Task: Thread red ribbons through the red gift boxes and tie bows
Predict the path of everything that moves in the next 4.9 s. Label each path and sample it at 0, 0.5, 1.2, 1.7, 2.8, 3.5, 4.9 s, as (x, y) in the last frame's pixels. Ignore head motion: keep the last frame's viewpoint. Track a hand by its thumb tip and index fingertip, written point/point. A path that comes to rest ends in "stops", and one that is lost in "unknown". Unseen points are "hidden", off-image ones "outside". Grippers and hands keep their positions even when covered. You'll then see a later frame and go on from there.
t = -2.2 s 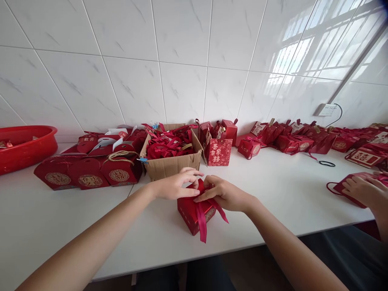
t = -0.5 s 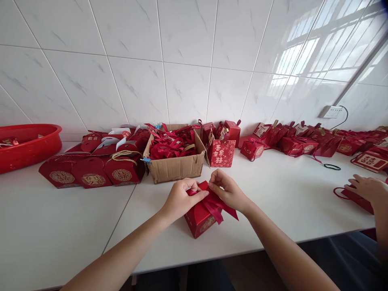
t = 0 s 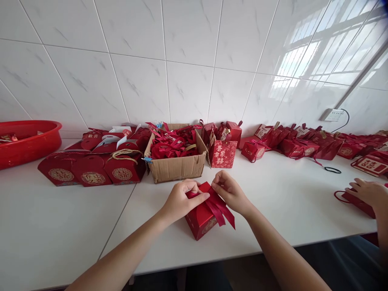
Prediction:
left hand: (207, 193)/(192, 199) (208, 192)/(189, 196) (209, 193)/(193, 201) (209, 194)/(192, 200) (206, 192)/(202, 198) (208, 197)/(188, 202) (203, 189)/(192, 203)
right hand: (212, 183)/(218, 186) (212, 183)/(218, 185) (220, 187)/(215, 183) (216, 189)/(210, 187) (216, 194)/(212, 193) (219, 194)/(217, 188) (204, 197)/(203, 199)

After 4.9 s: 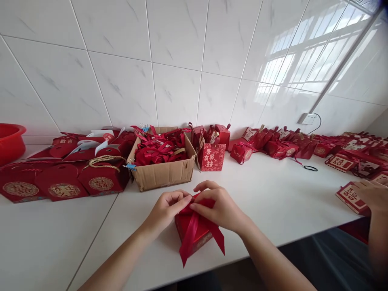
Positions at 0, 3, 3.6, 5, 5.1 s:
small red gift box: (195, 228) (232, 159) stops
red satin ribbon: (195, 210) (235, 151) (233, 149) stops
red gift box with gold rope handles: (103, 176) (103, 176) (103, 176) (193, 216) (193, 216)
right hand: (193, 206)/(192, 208) (225, 167)/(244, 155) (225, 171)/(230, 160) (244, 162)/(245, 159) (240, 160)/(240, 158)

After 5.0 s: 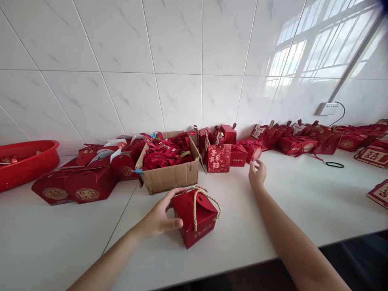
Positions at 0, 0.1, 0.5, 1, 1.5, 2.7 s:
red gift box with gold rope handles: (195, 217) (196, 216) (193, 216) (192, 213) (183, 197) (187, 200)
left hand: (184, 220)/(187, 191) (185, 204)/(192, 191) (176, 192)/(174, 200) (172, 208)/(168, 196) (170, 198)/(163, 180) (162, 160)/(153, 160)
right hand: (251, 160)/(253, 158) (246, 158)/(246, 157) (206, 204)/(211, 198) (237, 210)/(227, 210) (202, 184)/(215, 186) (196, 196)/(193, 185)

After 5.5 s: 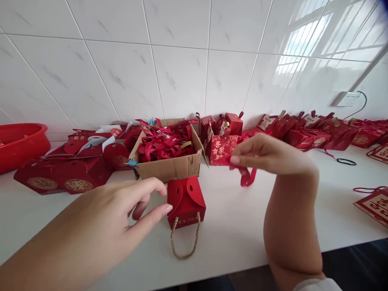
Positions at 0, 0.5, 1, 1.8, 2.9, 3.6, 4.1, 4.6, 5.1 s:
red gift box with gold rope handles: (186, 202) (185, 202) (186, 201) (184, 202) hidden (191, 195) stops
red satin ribbon: (246, 173) (228, 200) (228, 202) (221, 208) (196, 179) (203, 178) (205, 194) stops
left hand: (164, 206)/(158, 201) (181, 192)/(180, 195) (187, 188)/(186, 197) (190, 184)/(190, 193) unknown
right hand: (230, 164)/(239, 172) (199, 185)/(213, 191) (200, 186)/(212, 191) (196, 186)/(195, 180) (202, 140)/(200, 153) (206, 139)/(212, 152) (187, 174)/(194, 179) (189, 174)/(193, 179) (183, 177)/(191, 182)

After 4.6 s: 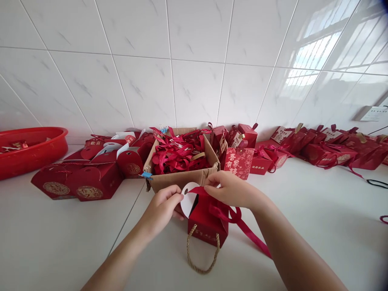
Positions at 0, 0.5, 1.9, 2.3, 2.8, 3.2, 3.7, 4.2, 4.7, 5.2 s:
red satin ribbon: (230, 216) (231, 216) (227, 213) (226, 211) (227, 209) (218, 202) (224, 200) (222, 200) (217, 205) (212, 203)
left hand: (187, 194)/(182, 204) (187, 193)/(184, 190) (183, 187)/(180, 186) (177, 181)/(177, 184) (178, 183)/(179, 185) (161, 176)/(163, 175) (175, 185)/(172, 188) (194, 200)/(175, 207) (194, 200)/(176, 208) (193, 201)/(194, 209)
right hand: (209, 190)/(213, 196) (202, 192)/(211, 199) (203, 193)/(211, 199) (202, 195)/(207, 200) (206, 190)/(213, 195) (228, 193)/(231, 194) (234, 210)/(237, 209) (247, 212)/(250, 201) (246, 218)/(248, 214) (227, 216)/(236, 213)

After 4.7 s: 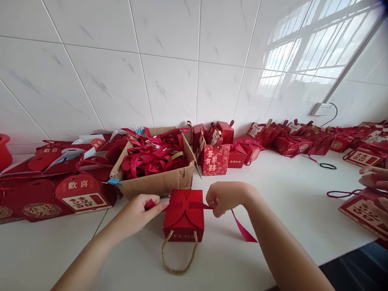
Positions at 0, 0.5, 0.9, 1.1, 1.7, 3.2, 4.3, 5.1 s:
red gift box with gold rope handles: (184, 215) (184, 216) (184, 215) (183, 214) (183, 213) (187, 219) (188, 216) (186, 223)
left hand: (169, 204)/(150, 215) (168, 206)/(169, 213) (167, 205)/(170, 214) (165, 206)/(168, 214) (170, 214)/(159, 225) (164, 215)/(151, 228) (167, 213)/(155, 226) (107, 204)/(113, 201)
right hand: (220, 214)/(222, 210) (205, 214)/(213, 210) (205, 209)/(214, 207) (204, 208)/(215, 206) (208, 207)/(215, 206) (210, 206)/(215, 204) (210, 206)/(220, 209) (248, 186)/(256, 198)

